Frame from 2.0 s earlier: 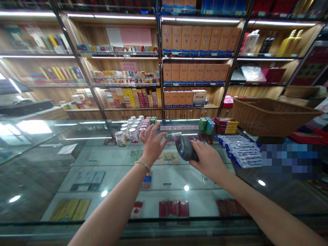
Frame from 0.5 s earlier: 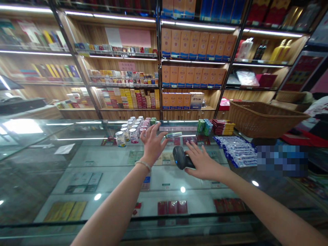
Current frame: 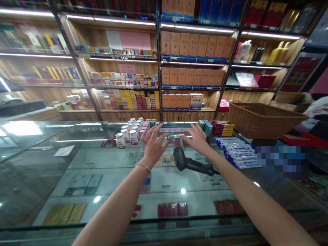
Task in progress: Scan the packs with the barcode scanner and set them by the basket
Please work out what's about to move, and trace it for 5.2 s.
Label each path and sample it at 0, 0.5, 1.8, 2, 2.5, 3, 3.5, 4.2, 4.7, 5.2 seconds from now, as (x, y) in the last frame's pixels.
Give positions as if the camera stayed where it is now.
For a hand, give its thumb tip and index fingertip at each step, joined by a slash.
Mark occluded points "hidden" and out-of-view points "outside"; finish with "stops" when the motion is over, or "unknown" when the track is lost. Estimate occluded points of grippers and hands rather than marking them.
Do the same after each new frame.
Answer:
green gum pack: (175, 137) (178, 136) (179, 133) (177, 132) (178, 132) (178, 134) (189, 130) (208, 126) (204, 130) (203, 129)
left hand: (168, 140)/(168, 136) (170, 140)/(171, 137) (176, 142)/(172, 137) (175, 141)/(171, 136) (178, 141)/(175, 138) (176, 141)/(175, 139) (186, 136)/(185, 134) (204, 132)/(202, 131) (201, 136)/(200, 135) (198, 134)/(198, 134)
right hand: (181, 136)/(184, 133) (183, 136)/(184, 136) (185, 131)/(183, 125) (181, 129)/(181, 127) (180, 128)/(179, 125) (181, 130)/(178, 127) (192, 124)/(190, 123) (210, 123)/(208, 122) (207, 128)/(205, 128) (206, 130)/(204, 125)

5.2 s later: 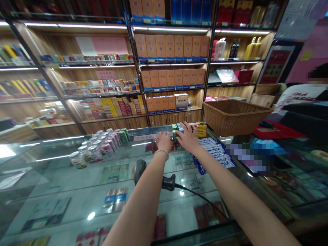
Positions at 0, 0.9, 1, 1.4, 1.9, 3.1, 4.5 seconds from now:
left hand: (171, 142)/(172, 142) (172, 138)/(173, 138) (172, 138)/(173, 138) (172, 138)/(173, 137) (173, 138)/(167, 130) (133, 140)/(132, 129) (113, 156)/(111, 145)
right hand: (177, 137)/(175, 132) (175, 137)/(176, 129) (175, 137)/(176, 129) (175, 138)/(175, 129) (174, 137)/(176, 127) (155, 141)/(157, 128) (148, 150)/(148, 138)

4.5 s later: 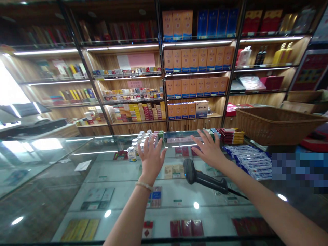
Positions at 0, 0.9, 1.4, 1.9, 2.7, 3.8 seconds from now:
green gum pack: (161, 137) (161, 137) (161, 137) (161, 137) (168, 141) (173, 142)
right hand: (194, 146)/(192, 137) (164, 139)/(162, 131) (162, 140)/(159, 133) (161, 138)/(161, 135) (169, 134)/(170, 133) (175, 135)/(179, 140)

